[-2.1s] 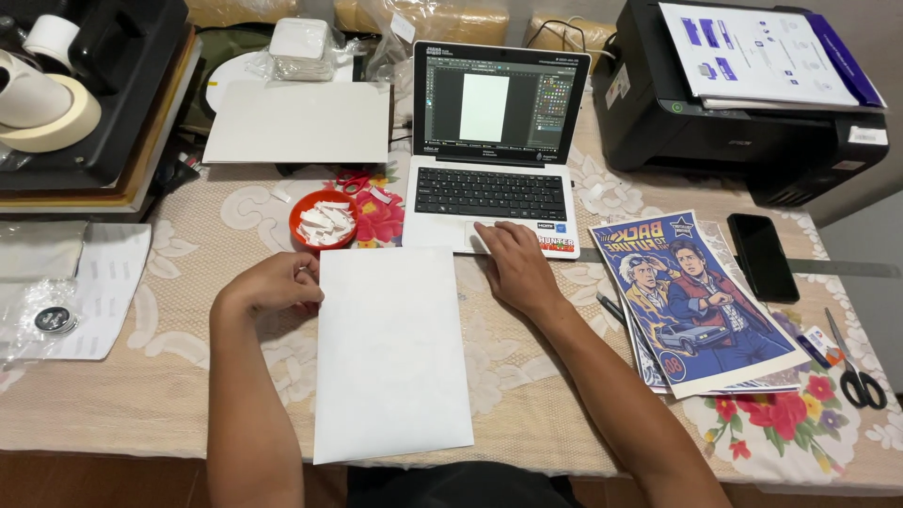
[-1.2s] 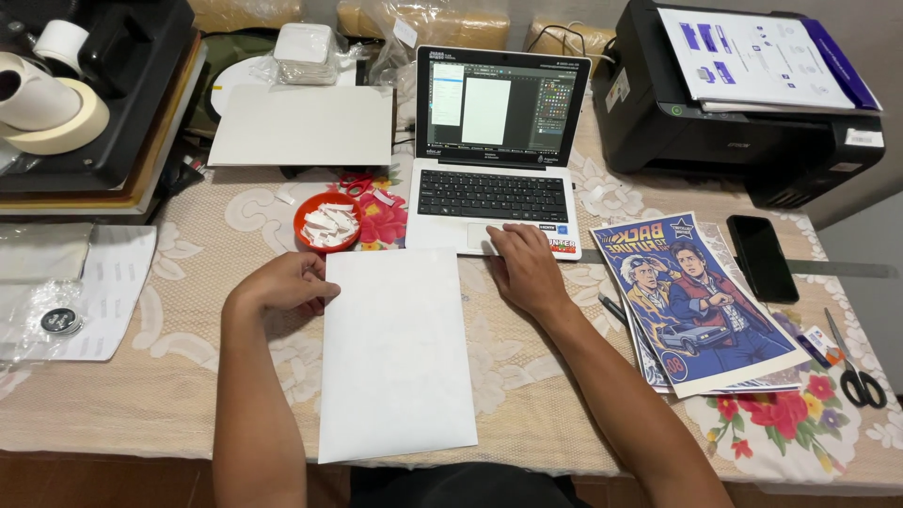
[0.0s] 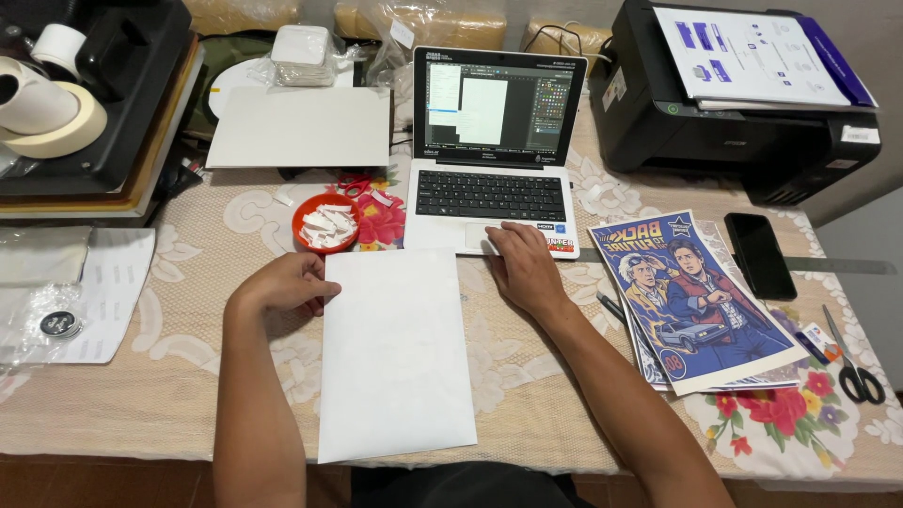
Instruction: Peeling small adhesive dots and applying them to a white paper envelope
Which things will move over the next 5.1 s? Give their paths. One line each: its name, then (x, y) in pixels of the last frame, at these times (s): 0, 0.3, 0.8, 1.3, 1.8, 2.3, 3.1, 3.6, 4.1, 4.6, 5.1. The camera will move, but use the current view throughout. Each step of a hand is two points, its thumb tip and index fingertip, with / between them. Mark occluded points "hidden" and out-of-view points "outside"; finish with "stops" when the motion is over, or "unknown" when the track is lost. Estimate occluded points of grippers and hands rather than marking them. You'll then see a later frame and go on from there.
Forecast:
left hand: (339, 291)/(329, 285) (338, 291)/(328, 285) (337, 291)/(329, 284) (339, 291)/(329, 285) (305, 244)/(298, 244) (310, 225)/(311, 219) (435, 261)/(423, 270) (442, 264)/(430, 259) (437, 258)/(440, 252) (440, 268)/(443, 252) (440, 272)/(444, 254)
right hand: (493, 254)/(485, 227) (493, 254)/(486, 227) (493, 254)/(484, 229) (491, 255)/(485, 229) (486, 260)/(481, 232) (481, 272)/(477, 269) (487, 258)/(474, 239) (494, 252)/(493, 219) stops

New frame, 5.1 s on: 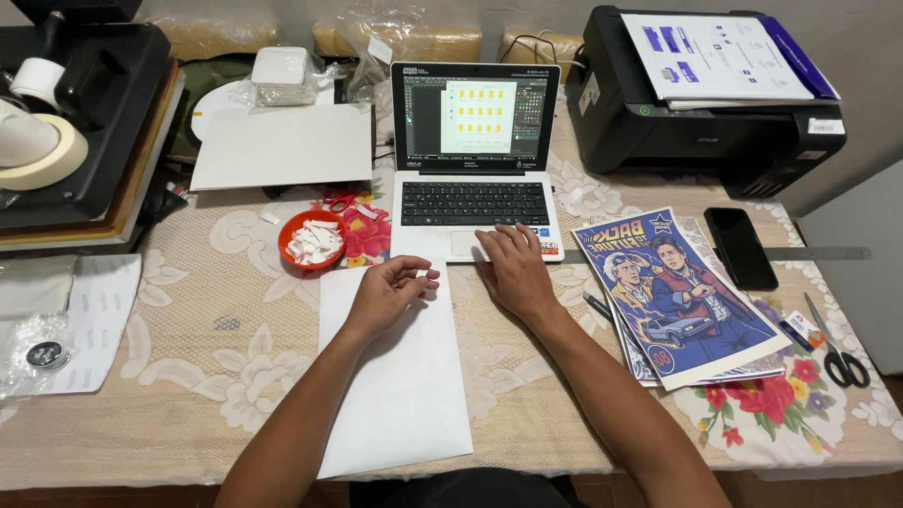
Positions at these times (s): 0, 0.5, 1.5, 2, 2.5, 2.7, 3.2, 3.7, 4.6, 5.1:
small white adhesive strip: (422, 274) (421, 274) (422, 275) (423, 276) (424, 276) (445, 282) hidden hidden hidden hidden
left hand: (427, 284)/(431, 266) (427, 283)/(431, 266) (429, 286)/(434, 268) (429, 286)/(434, 269) (429, 285)/(434, 267) (441, 288)/(450, 272) (442, 285)/(457, 271) (437, 290)/(455, 271) (440, 296)/(455, 281) (446, 295)/(454, 278)
right hand: (479, 259)/(474, 230) (481, 260)/(477, 230) (480, 261)/(477, 236) (481, 260)/(477, 235) (475, 265)/(472, 238) (450, 301)/(445, 285) stops

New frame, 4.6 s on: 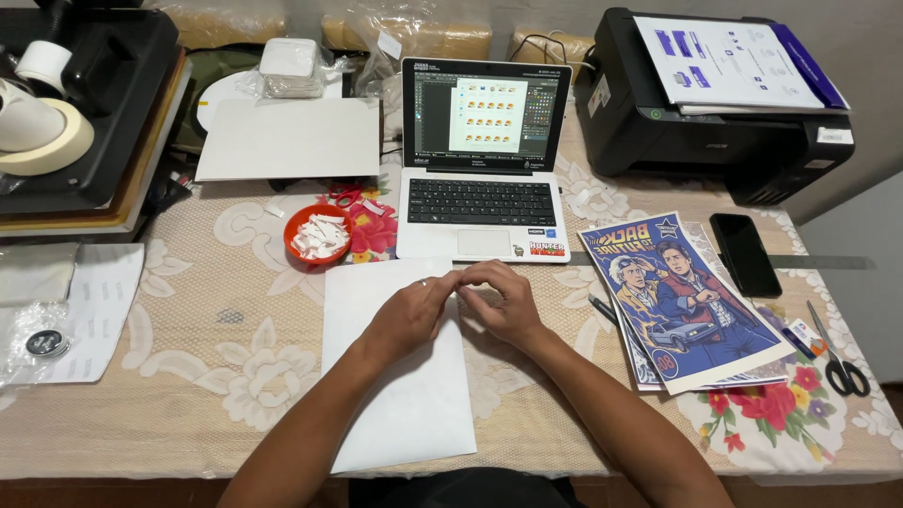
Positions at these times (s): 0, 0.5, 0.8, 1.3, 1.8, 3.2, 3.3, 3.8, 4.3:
small white adhesive strip: hidden hidden hidden hidden (451, 280) (599, 159) (599, 163) (431, 169) (426, 179)
left hand: (446, 294)/(461, 279) (452, 294)/(460, 276) (459, 294)/(463, 273) (449, 294)/(459, 273) (450, 294)/(451, 275) (444, 282)/(440, 272) (445, 282)/(441, 272) (457, 304)/(459, 299) (440, 290)/(442, 282)
right hand: (458, 288)/(459, 283) (457, 293)/(455, 284) (459, 292)/(455, 284) (457, 293)/(456, 285) (462, 285)/(459, 284) (611, 165)/(595, 183) (610, 166)/(593, 190) (428, 165)/(427, 190) (430, 174)/(425, 183)

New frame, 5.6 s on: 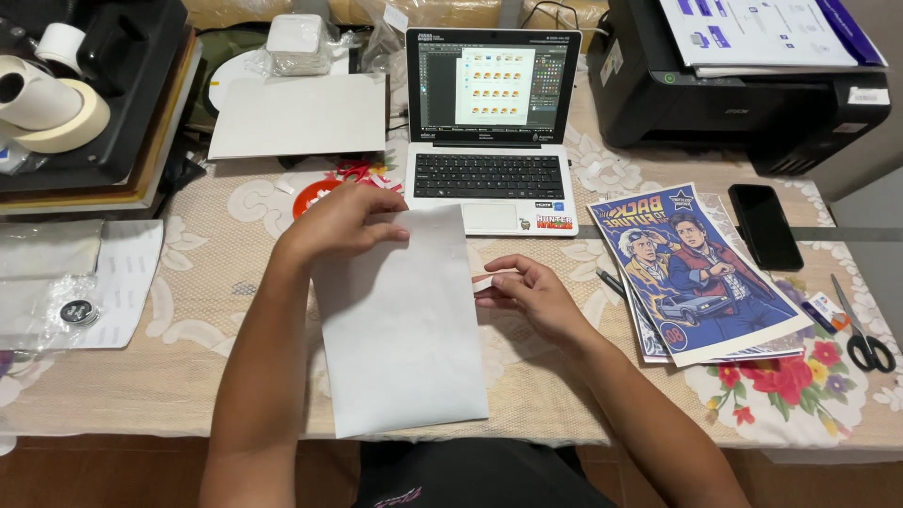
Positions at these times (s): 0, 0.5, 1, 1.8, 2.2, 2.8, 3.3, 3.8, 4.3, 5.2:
white paper envelope: (401, 320) (408, 315) (413, 311) (433, 311) (439, 299) (437, 296) (442, 280) (445, 279) (450, 281) (465, 289)
small white adhesive strip: (483, 284) (487, 291) (494, 288) (506, 274) (513, 270) (505, 274) hidden hidden hidden hidden
left hand: (403, 238)/(405, 223) (407, 231)/(410, 217) (411, 229)/(411, 214) (372, 266)/(339, 266) (392, 282)/(382, 264) (391, 270)/(382, 262) (401, 247)/(395, 234) (406, 253)/(397, 238) (391, 252)/(397, 238) (415, 259)/(405, 247)
right hand: (496, 281)/(488, 268) (499, 289)/(489, 278) (483, 309)/(485, 282) (496, 287)/(502, 276) (506, 279)/(511, 269) (512, 273)/(512, 261) (502, 274)/(512, 253) (514, 266)/(519, 248) (525, 261)/(532, 244) (537, 277)/(547, 248)

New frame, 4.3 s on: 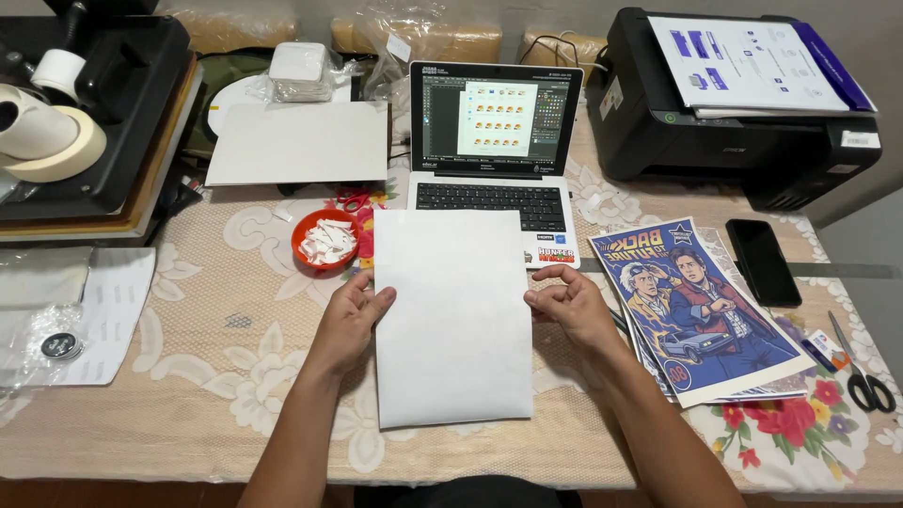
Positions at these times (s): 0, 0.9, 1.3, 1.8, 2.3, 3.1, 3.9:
white paper envelope: (453, 316) (467, 322) stops
small white adhesive strip: hidden hidden hidden (340, 225) (318, 226) (401, 251) (409, 310)
left hand: (394, 288)/(400, 272) (416, 292)/(407, 279) (335, 248)/(337, 235) (335, 256)/(337, 247) (311, 214)/(315, 207) (386, 246)/(383, 236) (400, 309)/(400, 299)
right hand: (528, 296)/(536, 278) (541, 312)/(550, 282) (537, 314)/(552, 288) (535, 312)/(548, 287) (534, 304)/(543, 285) (434, 292)/(435, 268) (423, 317)/(422, 291)

